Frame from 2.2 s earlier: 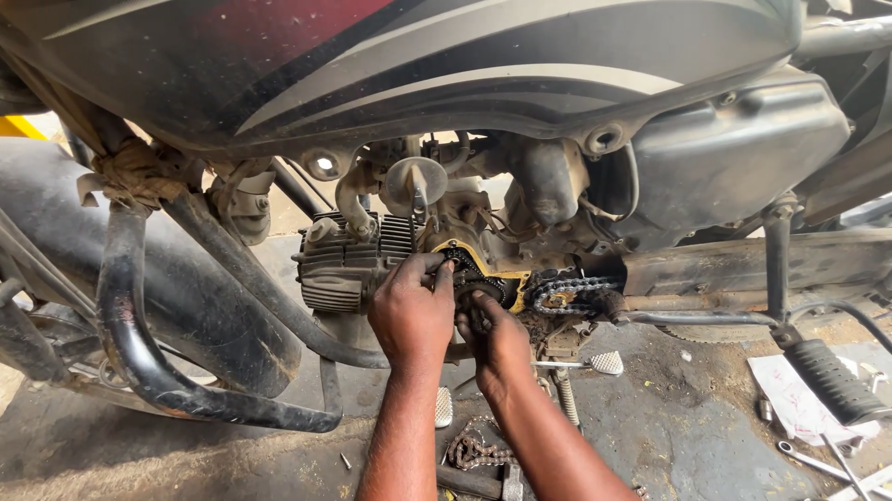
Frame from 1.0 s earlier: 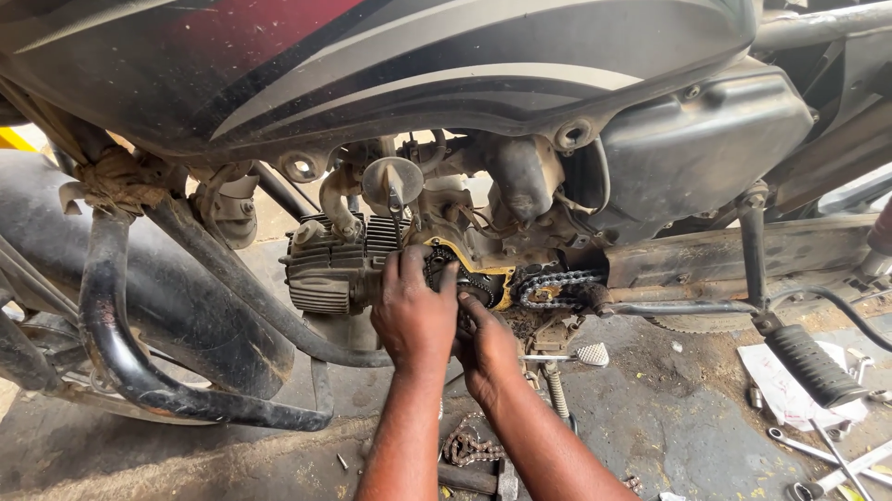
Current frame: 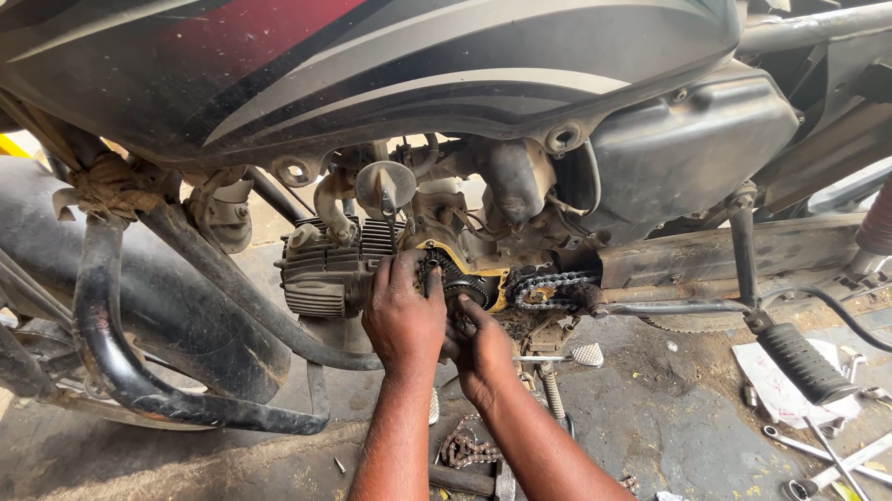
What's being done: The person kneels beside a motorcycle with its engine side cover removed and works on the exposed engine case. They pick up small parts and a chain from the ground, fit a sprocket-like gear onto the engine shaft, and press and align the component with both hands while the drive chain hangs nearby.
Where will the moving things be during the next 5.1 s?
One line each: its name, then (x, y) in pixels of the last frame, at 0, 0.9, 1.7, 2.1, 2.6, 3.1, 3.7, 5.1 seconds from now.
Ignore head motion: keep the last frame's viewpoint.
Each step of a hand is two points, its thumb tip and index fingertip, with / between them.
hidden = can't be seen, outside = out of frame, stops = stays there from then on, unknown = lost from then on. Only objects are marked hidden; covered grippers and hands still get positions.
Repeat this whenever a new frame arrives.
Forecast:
small black chain with small sprocket: (446, 270) (453, 279) (450, 286) (434, 291) (379, 341) (386, 339) (392, 340) (397, 340)
large steel sprocket gear with hub: (467, 292) (475, 294) (468, 295) (466, 293) (456, 295) stops
left hand: (436, 271)/(418, 257) (451, 282)/(437, 269) (442, 299)/(426, 286) (422, 300)/(402, 294) (381, 319)/(351, 300) (377, 318)/(350, 301) (381, 321)/(354, 305) (392, 323)/(367, 306)
right hand: (466, 298)/(452, 304) (472, 299)/(456, 302) (469, 300)/(454, 310) (460, 307)/(465, 319) (469, 303)/(449, 317) (460, 306)/(452, 315) (444, 307)/(458, 315) (447, 305)/(467, 310)

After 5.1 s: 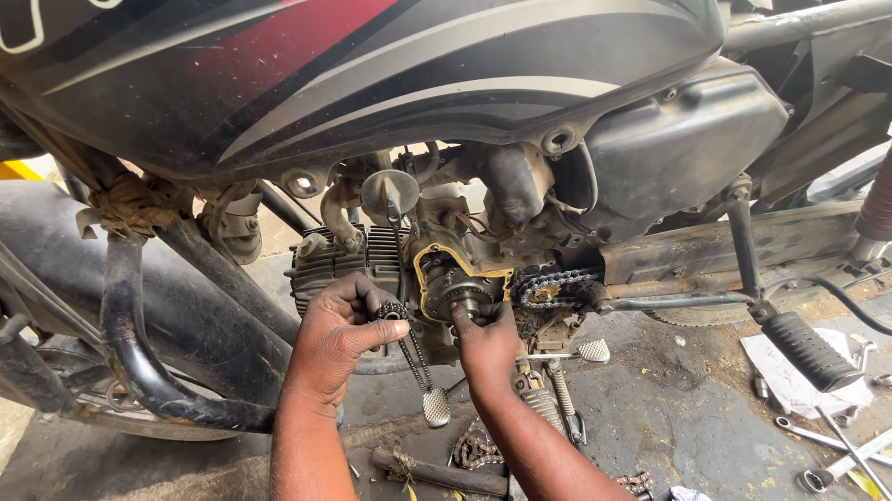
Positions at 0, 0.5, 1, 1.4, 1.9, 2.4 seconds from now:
small black chain with small sprocket: (408, 344) (411, 341) (409, 344) (408, 348) (408, 349) (402, 365)
left hand: (402, 328)/(377, 311) (403, 327)/(377, 311) (402, 328)/(377, 311) (403, 330)/(379, 314) (403, 330)/(378, 315) (411, 371)/(386, 354)
right hand: (455, 308)/(475, 313) (453, 310)/(478, 306) (453, 317)/(482, 307) (454, 317)/(481, 302) (458, 321)/(488, 294) (449, 325)/(478, 310)

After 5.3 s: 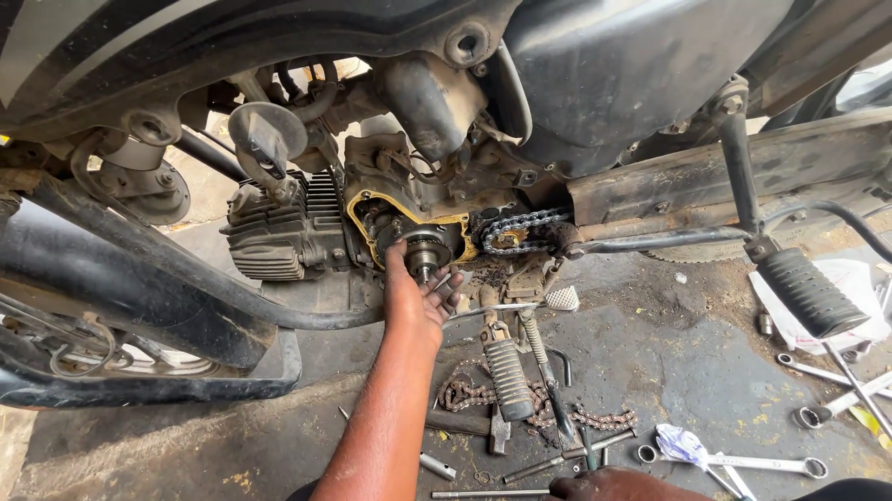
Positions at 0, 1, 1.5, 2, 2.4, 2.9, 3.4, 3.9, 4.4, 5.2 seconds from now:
left hand: (398, 242)/(435, 263) (385, 246)/(437, 267) (383, 244)/(429, 263) (383, 240)/(438, 258) (381, 243)/(438, 256) (368, 251)/(445, 255) (372, 256)/(445, 253) (383, 237)/(443, 246) (381, 248)/(446, 249) (371, 260)/(445, 269)
right hand: outside/(556, 490) outside/(541, 493) outside/(538, 489) outside/(541, 489) outside/(541, 487) outside/(540, 488) outside/(548, 486) outside/(546, 489) outside/(552, 486) (522, 469)/(500, 418)

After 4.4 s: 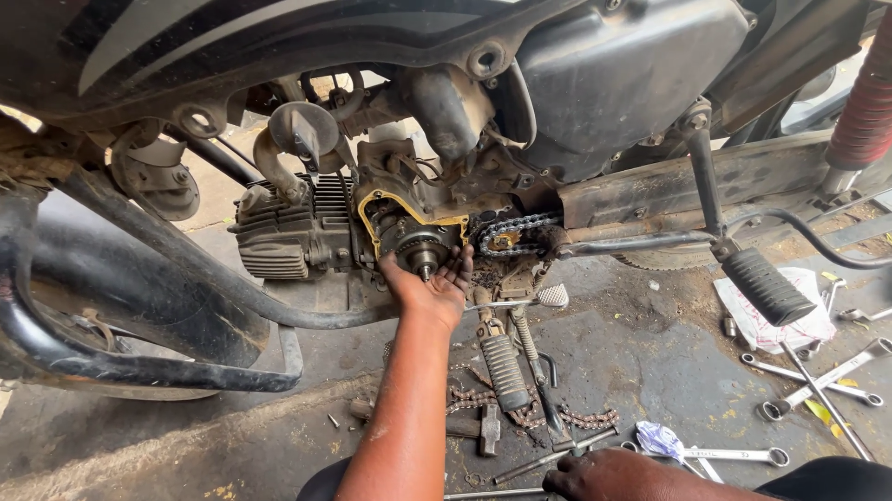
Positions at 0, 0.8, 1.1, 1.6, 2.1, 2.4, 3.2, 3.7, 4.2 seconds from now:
left hand: (389, 248)/(450, 250) (380, 259)/(449, 269) (410, 253)/(396, 256) (408, 248)/(408, 254) (402, 261)/(399, 257) (403, 263)/(406, 267) (406, 257)/(404, 257) stops
right hand: (571, 497)/(552, 480) (530, 455)/(505, 409) (453, 288)/(473, 243) (424, 282)/(445, 241) (430, 281)/(449, 239) (436, 262)/(445, 239) (438, 263)/(447, 244) (434, 257)/(438, 233) (445, 254)/(449, 246)

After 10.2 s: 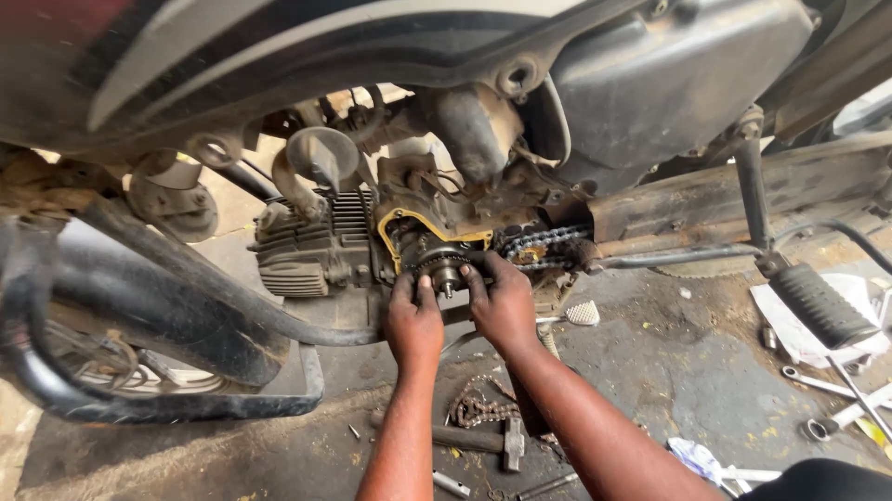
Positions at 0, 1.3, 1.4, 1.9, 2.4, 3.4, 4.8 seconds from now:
left hand: (423, 279)/(418, 276) (425, 265)/(422, 266) (426, 266)/(421, 264) (423, 274)/(420, 273) (420, 269)/(420, 269) stops

